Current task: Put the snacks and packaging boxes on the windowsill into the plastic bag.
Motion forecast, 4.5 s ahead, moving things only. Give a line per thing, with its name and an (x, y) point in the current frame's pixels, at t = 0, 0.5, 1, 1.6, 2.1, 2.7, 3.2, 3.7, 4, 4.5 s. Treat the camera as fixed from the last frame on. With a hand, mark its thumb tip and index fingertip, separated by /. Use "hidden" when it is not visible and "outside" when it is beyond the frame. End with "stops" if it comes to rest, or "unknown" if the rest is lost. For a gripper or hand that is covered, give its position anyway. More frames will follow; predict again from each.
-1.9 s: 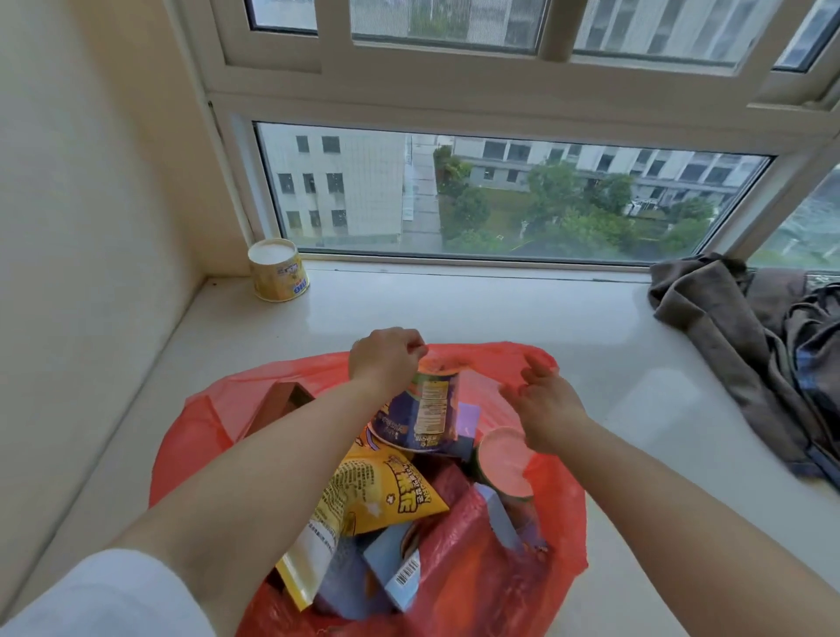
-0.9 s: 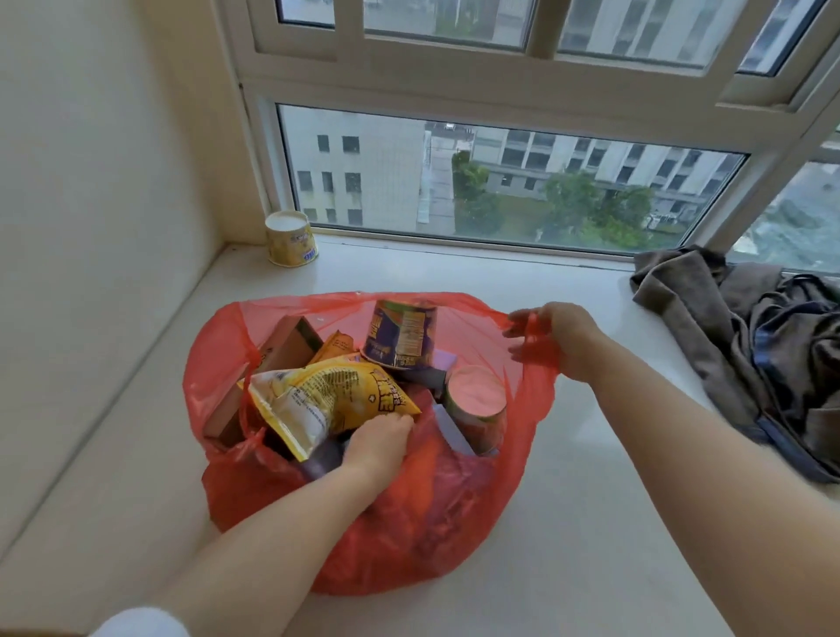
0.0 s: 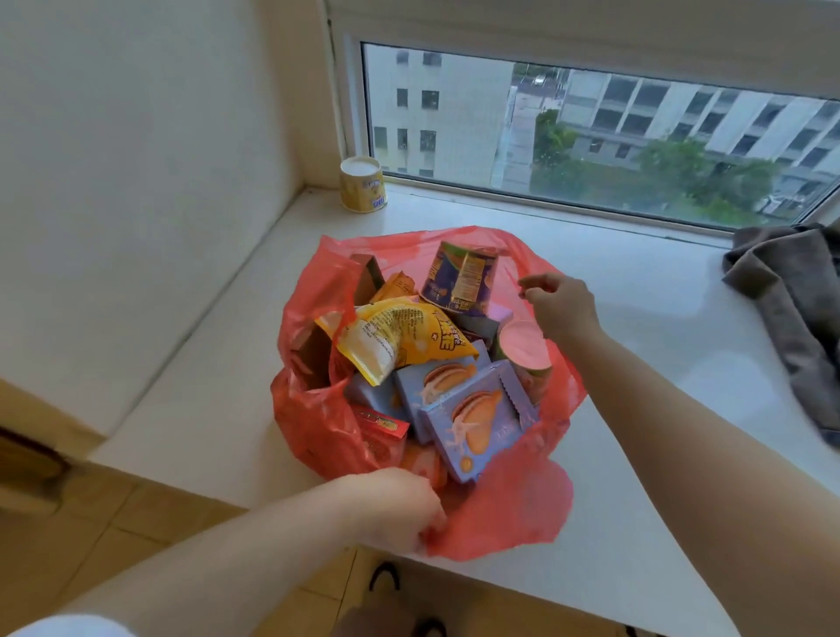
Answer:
red plastic bag of snacks: (427, 391) (418, 372) (425, 358) (394, 287) (394, 287) (394, 287) (394, 287) (394, 287) (420, 365) (417, 377)
yellow paper snack tub: (362, 185) (362, 185) (362, 185) (362, 185) (359, 184) (359, 204) (352, 227) (341, 194) (372, 208) (433, 268)
left hand: (427, 541)/(428, 534) (349, 281)/(349, 248) (311, 229)/(314, 224) (324, 245)/(320, 236) (321, 227)/(318, 220) (324, 221)/(317, 211) (300, 257)/(307, 244) (310, 242)/(313, 239) (326, 229)/(326, 256) (366, 274)/(365, 294)
right hand: (534, 288)/(517, 279) (426, 256)/(434, 248) (356, 209)/(359, 201) (357, 216)/(363, 206) (350, 180)/(359, 171) (353, 194)/(358, 197) (353, 218)/(349, 217) (349, 179)/(347, 181) (376, 197)/(384, 201) (444, 275)/(450, 267)

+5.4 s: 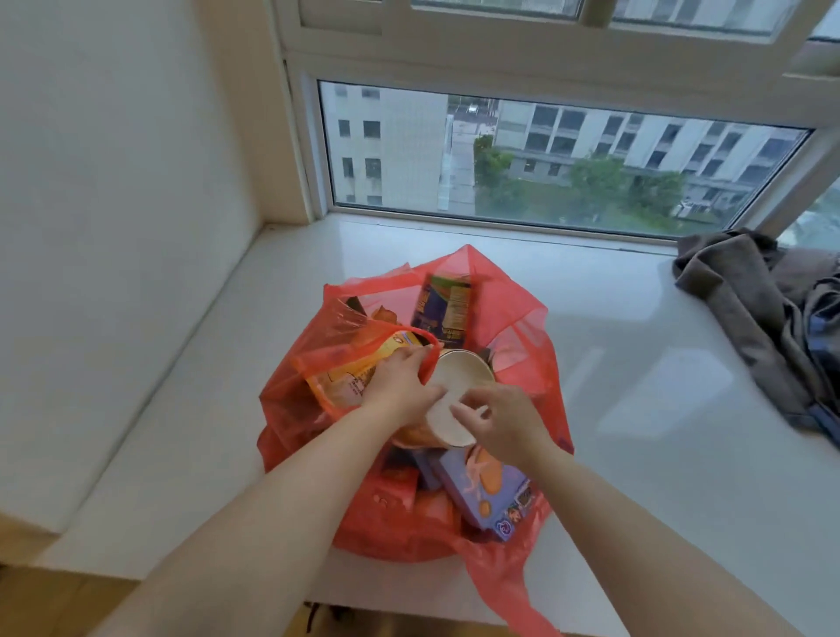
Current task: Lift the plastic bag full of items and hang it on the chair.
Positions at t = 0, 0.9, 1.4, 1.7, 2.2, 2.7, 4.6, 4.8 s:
red plastic bag of snacks: (417, 414) (435, 415) (405, 322) (409, 336) (417, 364) (447, 405) outside outside
yellow paper snack tub: (442, 401) (442, 377) (373, 261) (388, 274) (418, 299) (485, 359) hidden hidden
left hand: (447, 381)/(432, 340) (406, 280)/(404, 279) unknown
right hand: (452, 406)/(455, 411) (580, 262)/(582, 256) outside unknown

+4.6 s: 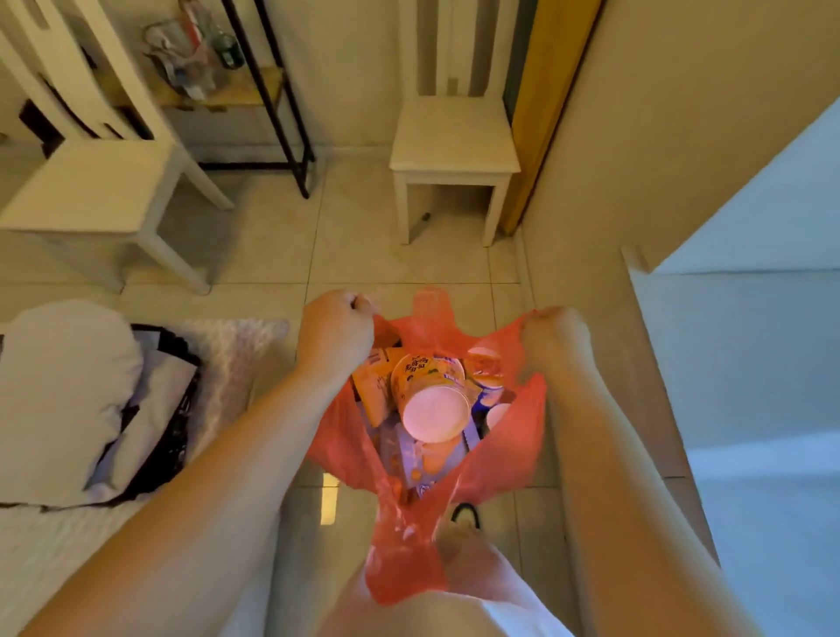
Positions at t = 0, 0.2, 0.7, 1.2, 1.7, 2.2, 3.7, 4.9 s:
red plastic bag of snacks: (427, 420) (436, 388) (436, 284) (446, 201) (452, 136) (444, 45) outside outside
yellow paper snack tub: (430, 398) (440, 365) (442, 265) (448, 184) (453, 120) (445, 29) outside outside
left hand: (357, 293)/(380, 311) (349, 271)/(370, 281) (376, 188)/(393, 203) (400, 124)/(416, 133) (404, 64)/(419, 69) outside outside outside
right hand: (531, 315)/(518, 326) (514, 285)/(506, 305) (524, 197)/(506, 203) (520, 135)/(506, 139) (505, 59)/(498, 76) outside outside outside

